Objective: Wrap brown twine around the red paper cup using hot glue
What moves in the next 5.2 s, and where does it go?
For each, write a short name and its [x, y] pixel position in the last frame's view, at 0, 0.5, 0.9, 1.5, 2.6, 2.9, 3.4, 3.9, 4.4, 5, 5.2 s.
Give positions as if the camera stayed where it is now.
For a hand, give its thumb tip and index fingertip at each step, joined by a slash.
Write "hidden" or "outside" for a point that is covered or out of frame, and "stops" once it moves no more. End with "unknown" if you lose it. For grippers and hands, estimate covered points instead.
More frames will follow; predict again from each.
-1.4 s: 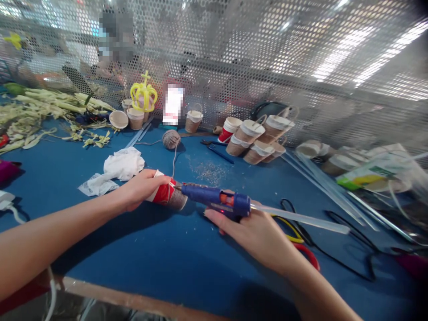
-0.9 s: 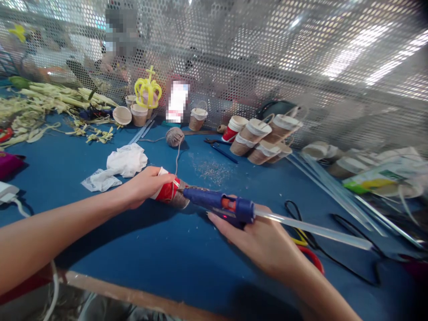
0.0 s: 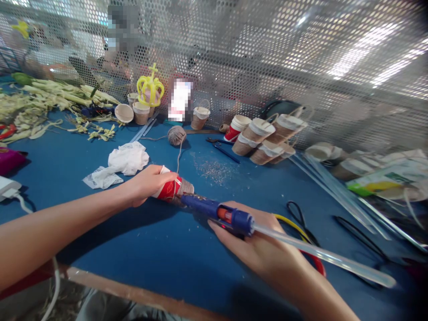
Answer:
red paper cup partly wrapped in twine: [175, 187] [174, 190] [175, 191] [175, 190] [178, 191] [177, 190] [177, 192] [178, 191] [182, 176] stops
blue hot glue gun: [223, 216] [227, 208] [230, 205] [232, 205] [236, 196] [235, 194] [235, 196] [231, 199] [238, 187] [226, 180] [227, 183]
left hand: [181, 176]/[180, 185] [183, 177]/[183, 186] [184, 180]/[184, 189] [184, 182]/[184, 192] [184, 183]/[182, 194] [181, 185]/[180, 195] [180, 185]/[179, 195] [183, 182]/[183, 195] [187, 166]/[184, 182] [185, 163]/[182, 178] [186, 164]/[186, 178]
right hand: [213, 218]/[212, 223] [215, 213]/[216, 219] [216, 214]/[217, 220] [218, 211]/[233, 233] [223, 208]/[245, 233] [222, 206]/[250, 235] [221, 206]/[239, 227] [222, 206]/[234, 221] [226, 194]/[229, 204] [218, 186]/[218, 197] [217, 188]/[217, 197]

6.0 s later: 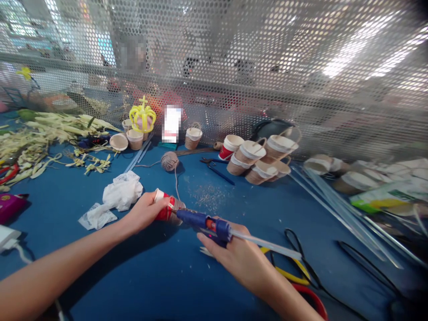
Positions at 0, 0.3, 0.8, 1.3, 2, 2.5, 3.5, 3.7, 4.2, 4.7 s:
red paper cup partly wrapped in twine: [169, 208] [168, 206] [168, 207] [168, 207] [168, 210] [168, 208] [177, 223] [177, 221] [175, 223] [176, 228]
blue hot glue gun: [208, 226] [205, 230] [203, 231] [202, 234] [210, 222] [230, 188] [227, 192] stops
left hand: [174, 199]/[174, 210] [174, 198]/[175, 209] [174, 198]/[173, 209] [172, 197]/[170, 207] [174, 201]/[175, 213] [169, 200]/[165, 213] [173, 232]/[166, 244] [173, 221]/[163, 235] [175, 211]/[173, 219] [176, 217]/[172, 226]
right hand: [200, 230]/[204, 238] [200, 235]/[203, 243] [199, 235]/[201, 242] [199, 239]/[203, 248] [202, 228]/[208, 237] [224, 197]/[228, 200] [184, 188]/[167, 202] [178, 210]/[172, 208] [186, 200]/[187, 207] [187, 196]/[191, 206]

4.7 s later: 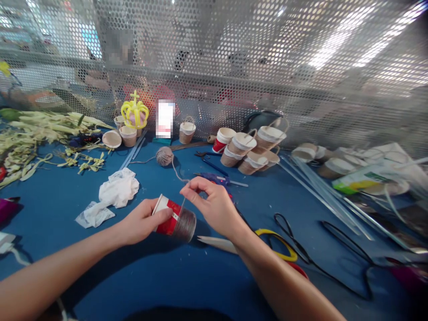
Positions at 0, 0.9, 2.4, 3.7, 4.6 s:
red paper cup partly wrapped in twine: [175, 219] [174, 220] [166, 199] [163, 200] [164, 205]
left hand: [173, 209]/[170, 218] [172, 214]/[169, 226] [166, 190]/[166, 194] [165, 192]/[163, 200] [167, 200]/[163, 209]
right hand: [183, 188]/[187, 197] [183, 191]/[188, 200] [175, 205]/[173, 186] [169, 211]/[167, 191] [222, 193]/[225, 190]

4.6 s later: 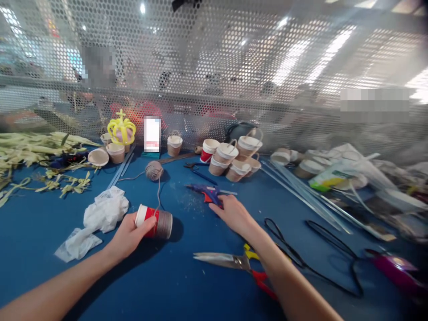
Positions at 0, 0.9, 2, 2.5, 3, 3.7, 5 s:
blue hot glue gun: [209, 193] [203, 200] [192, 233] [190, 239] [193, 232] [196, 227] [198, 220]
right hand: [213, 203]/[216, 200] [194, 216]/[194, 218] [189, 239]/[189, 244] [190, 242]/[186, 245] [191, 238]/[189, 240] [191, 235]/[193, 240] [194, 230]/[198, 239]

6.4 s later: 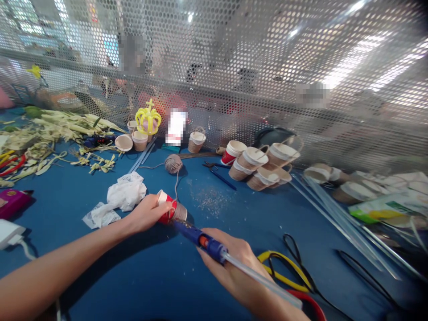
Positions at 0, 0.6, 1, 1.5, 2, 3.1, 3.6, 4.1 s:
red paper cup partly wrapped in twine: [171, 209] [171, 209] [171, 212] [171, 212] [172, 213] [170, 203] [177, 206] [191, 217]
blue hot glue gun: [203, 241] [203, 241] [211, 229] [214, 221] [215, 220] [227, 189] [223, 194] [234, 195]
left hand: [172, 205]/[166, 213] [172, 205]/[166, 213] [172, 206]/[172, 218] [172, 209]/[168, 220] [173, 210]/[168, 222] [171, 196]/[167, 208] [177, 202]/[163, 213] [188, 216]/[174, 226]
right hand: [206, 246]/[197, 242] [207, 246]/[197, 242] [207, 233]/[207, 238] [208, 229]/[212, 237] [208, 229]/[214, 239] [223, 193]/[228, 203] [226, 193]/[229, 201] [191, 193]/[185, 197]

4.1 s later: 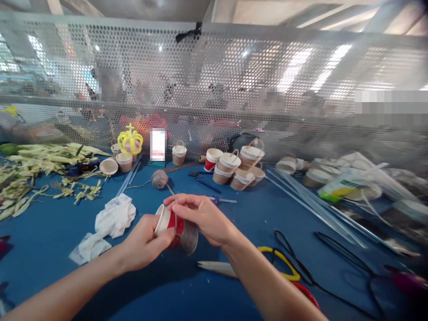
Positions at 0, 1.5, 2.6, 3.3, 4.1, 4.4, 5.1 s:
red paper cup partly wrapped in twine: [177, 229] [174, 231] [173, 234] [175, 230] [166, 222] [170, 229] [170, 225]
left hand: [174, 229]/[162, 242] [173, 231]/[166, 243] [171, 236]/[167, 239] [174, 250]/[172, 241] [173, 216]/[169, 215] [176, 219]/[173, 225] [172, 220]/[168, 231]
right hand: [171, 206]/[168, 210] [177, 203]/[180, 210] [172, 208]/[178, 216] [181, 195]/[177, 209] [175, 239]/[167, 210] [166, 258]/[162, 211] [168, 243]/[167, 214]

